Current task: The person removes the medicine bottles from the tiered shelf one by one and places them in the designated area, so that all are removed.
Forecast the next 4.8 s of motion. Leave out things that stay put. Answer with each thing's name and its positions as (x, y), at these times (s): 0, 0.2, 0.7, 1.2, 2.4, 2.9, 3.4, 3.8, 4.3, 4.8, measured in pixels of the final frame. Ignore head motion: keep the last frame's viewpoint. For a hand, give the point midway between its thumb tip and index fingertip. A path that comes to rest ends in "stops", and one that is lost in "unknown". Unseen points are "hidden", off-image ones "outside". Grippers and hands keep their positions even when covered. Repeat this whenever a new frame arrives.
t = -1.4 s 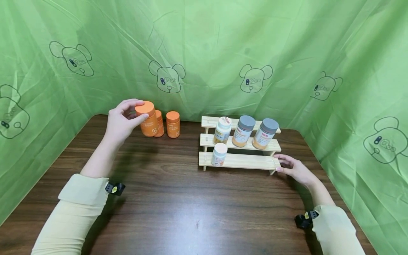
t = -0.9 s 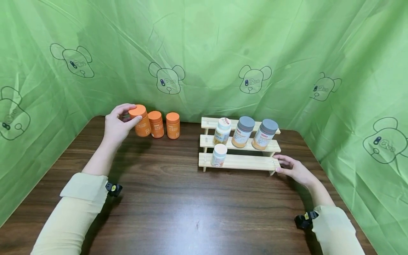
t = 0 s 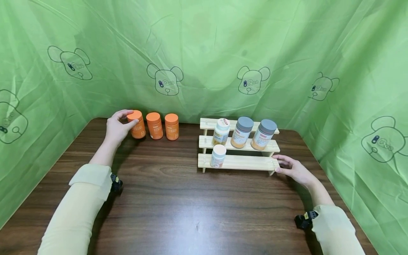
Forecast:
left hand: (133, 115) (133, 115) (133, 115) (131, 115) (145, 114) (156, 116) (174, 119) (186, 123) (202, 128) (215, 128)

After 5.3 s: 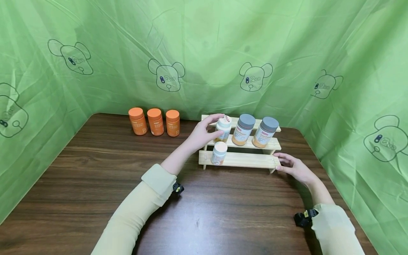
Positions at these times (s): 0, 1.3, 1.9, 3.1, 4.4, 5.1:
white bottle with gold label: (222, 130) (218, 129) (214, 129) (198, 132) (173, 135) (174, 138)
left hand: (223, 123) (219, 122) (215, 121) (198, 124) (171, 128) (171, 133)

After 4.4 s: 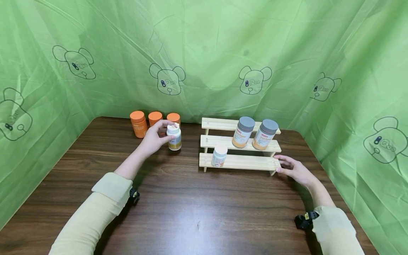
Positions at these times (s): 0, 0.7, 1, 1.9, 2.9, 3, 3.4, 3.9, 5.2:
left hand: (172, 130) (172, 135) (172, 135) (173, 129) (192, 118) (195, 117) (211, 115) (226, 117) (245, 120)

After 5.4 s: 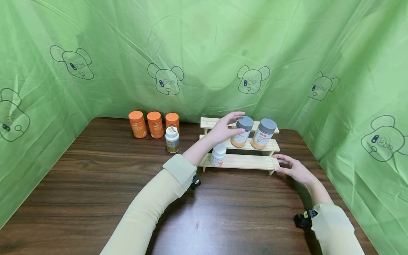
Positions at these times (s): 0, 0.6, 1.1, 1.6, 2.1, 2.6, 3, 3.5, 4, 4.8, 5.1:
gray-capped bottle with white and orange label: (242, 132) (241, 132) (240, 132) (240, 131) (238, 130) (234, 129) (231, 126) (227, 124) (223, 123) (212, 124) (202, 125)
left hand: (245, 121) (246, 124) (245, 125) (243, 123) (241, 121) (238, 120) (235, 117) (230, 114) (225, 112) (214, 113) (204, 114)

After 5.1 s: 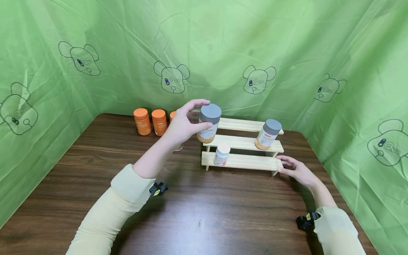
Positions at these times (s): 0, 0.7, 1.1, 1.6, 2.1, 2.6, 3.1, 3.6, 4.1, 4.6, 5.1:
gray-capped bottle with white and orange label: (208, 124) (190, 128) (180, 132) (168, 136) (160, 135) stops
left hand: (210, 113) (189, 120) (177, 124) (164, 128) (155, 128) (155, 127) (156, 128) (155, 129) (155, 127) (158, 121) (168, 118)

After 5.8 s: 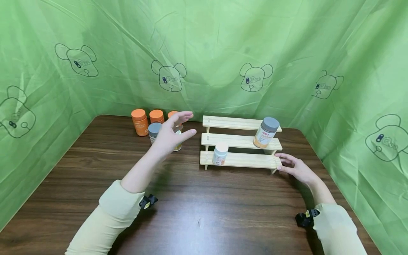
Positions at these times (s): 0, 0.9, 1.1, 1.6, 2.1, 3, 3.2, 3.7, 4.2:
left hand: (192, 121) (242, 123) (249, 123) (258, 122) (264, 123) (269, 123) (270, 123) (269, 124) (267, 124)

